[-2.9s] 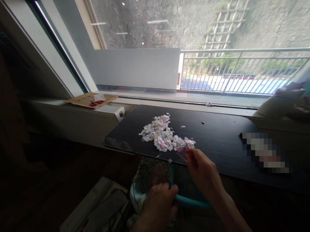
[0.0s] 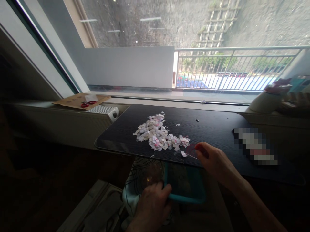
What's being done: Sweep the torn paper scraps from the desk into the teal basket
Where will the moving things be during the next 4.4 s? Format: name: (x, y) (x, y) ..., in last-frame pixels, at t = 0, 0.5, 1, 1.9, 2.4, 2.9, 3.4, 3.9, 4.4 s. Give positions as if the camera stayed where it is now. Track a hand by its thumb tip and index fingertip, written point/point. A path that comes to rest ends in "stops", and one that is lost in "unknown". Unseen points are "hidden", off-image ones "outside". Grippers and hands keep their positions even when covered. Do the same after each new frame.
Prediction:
teal plastic basket: (184, 183) (184, 182) (184, 182) (184, 182) (184, 182) (184, 183) (197, 197) (195, 193) (191, 188)
translucent pink plastic scraper: (192, 151) (196, 154) (199, 154) (197, 152) (199, 158) (196, 163) (187, 155) (196, 156) (186, 151)
left hand: (166, 201)/(169, 196) (165, 200)/(169, 195) (164, 200)/(168, 196) (164, 199)/(168, 195) (164, 199)/(168, 195) (165, 199)/(168, 195) (176, 211)/(178, 207) (176, 208)/(178, 203) (173, 204)/(174, 200)
right hand: (196, 151)/(193, 149) (203, 153)/(200, 153) (205, 154)/(203, 153) (202, 154)/(199, 152) (205, 158)/(202, 157) (206, 164)/(202, 162) (194, 158)/(190, 156) (199, 161)/(196, 157) (192, 154)/(188, 151)

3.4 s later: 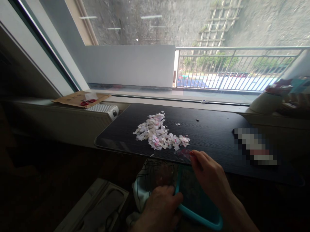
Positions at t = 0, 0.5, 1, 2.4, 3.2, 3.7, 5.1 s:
teal plastic basket: (196, 197) (194, 193) (191, 188) (185, 188) stops
translucent pink plastic scraper: (187, 155) (196, 156) (186, 151) (168, 157) (173, 154) (166, 160) (190, 152)
left hand: (175, 211)/(177, 206) (176, 207)/(177, 203) (172, 204)/(173, 199) (169, 206)/(170, 200) (168, 205)/(170, 199) (168, 206)/(170, 199) (163, 204)/(167, 199)
right hand: (194, 158)/(190, 155) (199, 161)/(196, 157) (192, 154)/(189, 150) (175, 160)/(171, 159) (180, 155)/(176, 153) (177, 160)/(172, 160) (196, 155)/(192, 153)

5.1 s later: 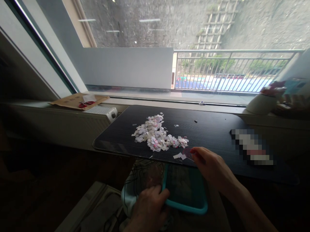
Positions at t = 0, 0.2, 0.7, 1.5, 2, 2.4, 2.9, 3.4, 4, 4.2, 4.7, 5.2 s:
teal plastic basket: (186, 188) (184, 186) (180, 183) (182, 184) (182, 184) (183, 184) (192, 193) (189, 195) (190, 190) (189, 192) (184, 187) (185, 188)
translucent pink plastic scraper: (188, 153) (188, 157) (182, 156) (191, 153) (186, 153) (191, 157) (186, 155) (171, 159) (184, 153) (189, 153) (191, 156) (188, 157)
left hand: (162, 206)/(167, 201) (161, 205)/(166, 201) (159, 200)/(162, 197) (160, 202)/(165, 197) (161, 202)/(165, 197) (162, 201)/(166, 197) (172, 213)/(177, 206) (173, 210)/(175, 203) (169, 210)/(172, 205) (167, 211)/(170, 205) (162, 205)/(167, 200) (164, 206)/(168, 201)
right hand: (195, 156)/(190, 154) (196, 158)/(191, 157) (191, 158)/(185, 158) (200, 153)/(194, 151) (194, 156)/(188, 155) (199, 158)/(193, 157) (192, 160)/(186, 159) (178, 162)/(174, 163) (192, 156)/(187, 155) (194, 155)/(189, 155) (200, 159)/(195, 158) (195, 160)/(190, 160)

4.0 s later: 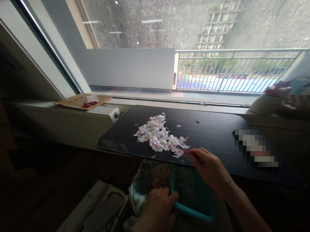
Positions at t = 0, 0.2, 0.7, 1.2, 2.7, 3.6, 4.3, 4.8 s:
teal plastic basket: (193, 192) (192, 193) (187, 188) stops
translucent pink plastic scraper: (186, 154) (192, 154) (194, 157) (191, 158) (194, 151) (193, 154) (195, 153) (197, 161)
left hand: (171, 211)/(175, 206) (169, 212)/(172, 206) (164, 206)/(169, 201) (166, 207)/(170, 202) stops
right hand: (195, 158)/(190, 157) (197, 156)/(192, 156) (203, 160)/(198, 160) (198, 161)/(193, 161) (201, 152)/(196, 152) (197, 157)/(193, 157) (204, 157)/(198, 156) (207, 167)/(200, 165)

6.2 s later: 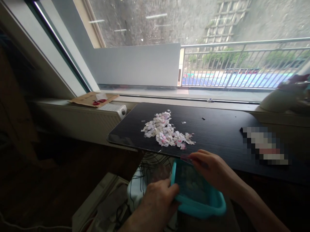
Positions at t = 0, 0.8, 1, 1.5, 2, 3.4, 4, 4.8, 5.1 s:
teal plastic basket: (196, 189) (186, 182) (186, 182) (176, 176) (183, 182) (202, 191) (202, 191) (199, 189) (197, 189)
translucent pink plastic scraper: (186, 158) (200, 156) (200, 163) (196, 160) (190, 146) (182, 154) (183, 150) (189, 146) (193, 150)
left hand: (177, 199)/(177, 198) (165, 193)/(167, 193) (166, 192)/(167, 192) (159, 186)/(160, 187) (160, 198)/(163, 195) (184, 207)/(184, 196) (181, 208)/(183, 200) (175, 203)/(178, 199) (173, 206)/(176, 201)
right hand: (195, 160)/(189, 161) (209, 161)/(202, 158) (212, 167)/(204, 164) (206, 167)/(199, 167) (198, 149)/(192, 147) (192, 155)/(186, 155) (191, 151)/(185, 151) (194, 149)/(190, 148) (199, 152)/(194, 151)

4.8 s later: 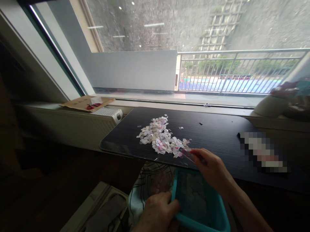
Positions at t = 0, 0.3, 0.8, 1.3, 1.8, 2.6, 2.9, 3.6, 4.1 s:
translucent pink plastic scraper: (186, 153) (190, 158) (183, 158) (185, 158) (186, 157) (189, 151) (190, 153) (181, 158) (179, 159)
right hand: (192, 157)/(187, 156) (197, 160)/(192, 158) (189, 158)/(183, 159) (194, 158)/(188, 159) (192, 160)/(188, 160) (196, 153)/(192, 152) (197, 155)/(192, 155) (191, 159)/(186, 158) (187, 160)/(182, 159)

